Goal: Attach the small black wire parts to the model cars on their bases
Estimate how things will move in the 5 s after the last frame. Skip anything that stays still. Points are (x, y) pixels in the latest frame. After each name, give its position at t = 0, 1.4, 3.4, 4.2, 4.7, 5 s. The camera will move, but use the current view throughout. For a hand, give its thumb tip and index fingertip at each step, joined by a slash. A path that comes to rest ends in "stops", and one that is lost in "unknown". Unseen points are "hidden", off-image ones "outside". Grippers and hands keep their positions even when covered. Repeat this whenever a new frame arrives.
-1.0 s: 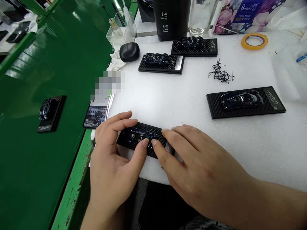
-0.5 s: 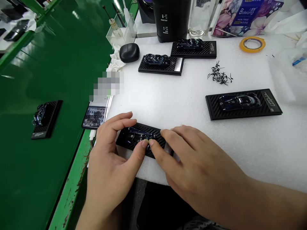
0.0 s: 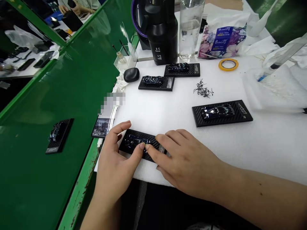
dark model car on black base: (141, 144) (142, 145) (130, 157) (129, 135) (137, 130) (144, 125)
glue syringe with blue tip: (285, 57) (285, 57) (272, 59) outside outside outside
left hand: (142, 142)/(131, 124) (140, 142)/(128, 113) (116, 167)/(96, 135) (129, 143)/(116, 121) unknown
right hand: (160, 162)/(148, 147) (162, 164)/(149, 149) (266, 62)/(267, 47) outside outside outside

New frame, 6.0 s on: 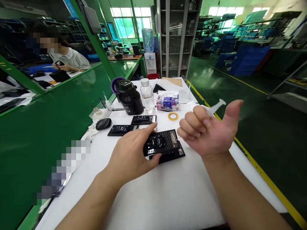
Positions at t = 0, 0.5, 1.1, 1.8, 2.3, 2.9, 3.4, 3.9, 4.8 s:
dark model car on black base: (159, 142) (162, 148) (161, 150) (161, 151) (141, 156) (119, 162) (109, 160) stops
glue syringe with blue tip: (207, 113) (202, 128) (197, 130) (196, 130) (202, 119) (207, 111) (200, 112) stops
left hand: (157, 151)/(157, 123) (161, 160)/(162, 132) (158, 159)/(160, 136) (160, 158)/(160, 136) unknown
right hand: (245, 91)/(212, 125) (215, 106)/(200, 138) (206, 107)/(195, 139) (209, 106)/(193, 139) (190, 105)/(185, 123) (200, 106)/(205, 100) (183, 113)/(180, 115) (160, 139)/(158, 139) (154, 140)/(154, 145)

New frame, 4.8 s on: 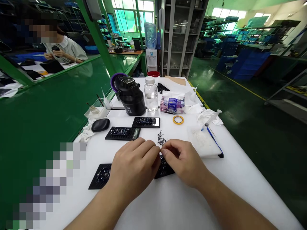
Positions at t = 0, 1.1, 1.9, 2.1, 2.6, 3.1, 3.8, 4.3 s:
dark model car on black base: (105, 176) (105, 176) (105, 176) (105, 176) (105, 176) (117, 179) (114, 186) (109, 185)
small black wire part: (160, 151) (163, 150) (164, 152) (166, 153) (167, 154) (107, 174) (115, 183) hidden
left hand: (155, 150)/(154, 158) (159, 152)/(161, 152) (163, 149)/(160, 160) (165, 151)/(160, 162) (161, 152)/(165, 157) (103, 180)/(107, 176) (107, 187)/(113, 188) (109, 179)/(107, 170)
right hand: (162, 151)/(162, 158) (167, 153)/(165, 157) (170, 154)/(167, 162) (165, 156)/(167, 161) (168, 155)/(169, 158) (140, 195)/(133, 180) (125, 202)/(115, 187) (126, 202)/(115, 183)

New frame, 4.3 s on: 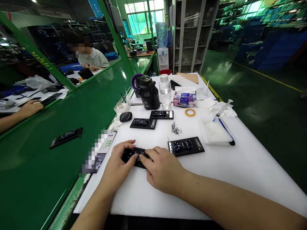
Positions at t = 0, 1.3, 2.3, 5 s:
glue syringe with blue tip: (223, 110) (223, 110) (223, 110) (223, 102)
left hand: (136, 153)/(134, 147) (137, 154)/(135, 144) (138, 154)/(138, 141) (125, 174)/(133, 150)
right hand: (149, 170)/(140, 156) (150, 169)/(140, 158) (151, 168)/(142, 160) (222, 96)/(217, 97)

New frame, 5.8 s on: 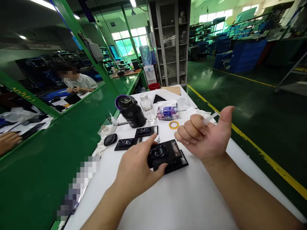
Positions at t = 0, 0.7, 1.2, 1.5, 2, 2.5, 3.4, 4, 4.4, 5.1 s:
dark model car on black base: (163, 153) (164, 161) (165, 161) (164, 161) (164, 161) (135, 161) (135, 174) stops
glue syringe with blue tip: (205, 121) (188, 135) (188, 135) (188, 136) (181, 142) (191, 124) (194, 123) stops
small black wire part: hidden hidden hidden hidden hidden hidden hidden (151, 151) (153, 150) (138, 153)
left hand: (158, 163)/(154, 136) (164, 167)/(158, 143) (164, 167)/(158, 144) (164, 168)/(159, 145) (163, 166)/(160, 146) (134, 166)/(134, 146) (152, 150)/(151, 154) (149, 151)/(148, 153) (152, 152)/(152, 152) (139, 155)/(138, 159)
right hand: (231, 102)/(205, 133) (197, 114)/(192, 145) (196, 116)/(191, 146) (197, 116)/(190, 146) (183, 131)/(180, 158) (187, 114)/(188, 118) (167, 135)/(166, 137) (156, 152)/(155, 156) (157, 150)/(157, 155) (147, 150)/(148, 153)

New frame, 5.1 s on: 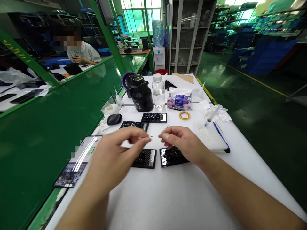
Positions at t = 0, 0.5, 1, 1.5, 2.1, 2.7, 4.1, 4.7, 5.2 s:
dark model car on black base: (134, 126) (132, 129) (110, 147) (94, 220) (103, 213) (103, 208) (110, 206) stops
small black wire part: (151, 137) (85, 206) outside hidden hidden hidden hidden hidden hidden
left hand: (153, 139)/(150, 144) (74, 213)/(81, 209) outside (105, 212)/(109, 212) (107, 203)/(108, 198) (108, 200)/(108, 186) (111, 194)/(104, 174) (104, 192)/(100, 172) (100, 198)/(105, 175)
right hand: (160, 136)/(160, 139) (139, 133)/(136, 124) (131, 156)/(123, 135) (128, 224)/(118, 202) (126, 225)/(112, 206) (121, 226)/(113, 203) (126, 227)/(116, 206) (126, 223)/(117, 207) (123, 228)/(116, 205)

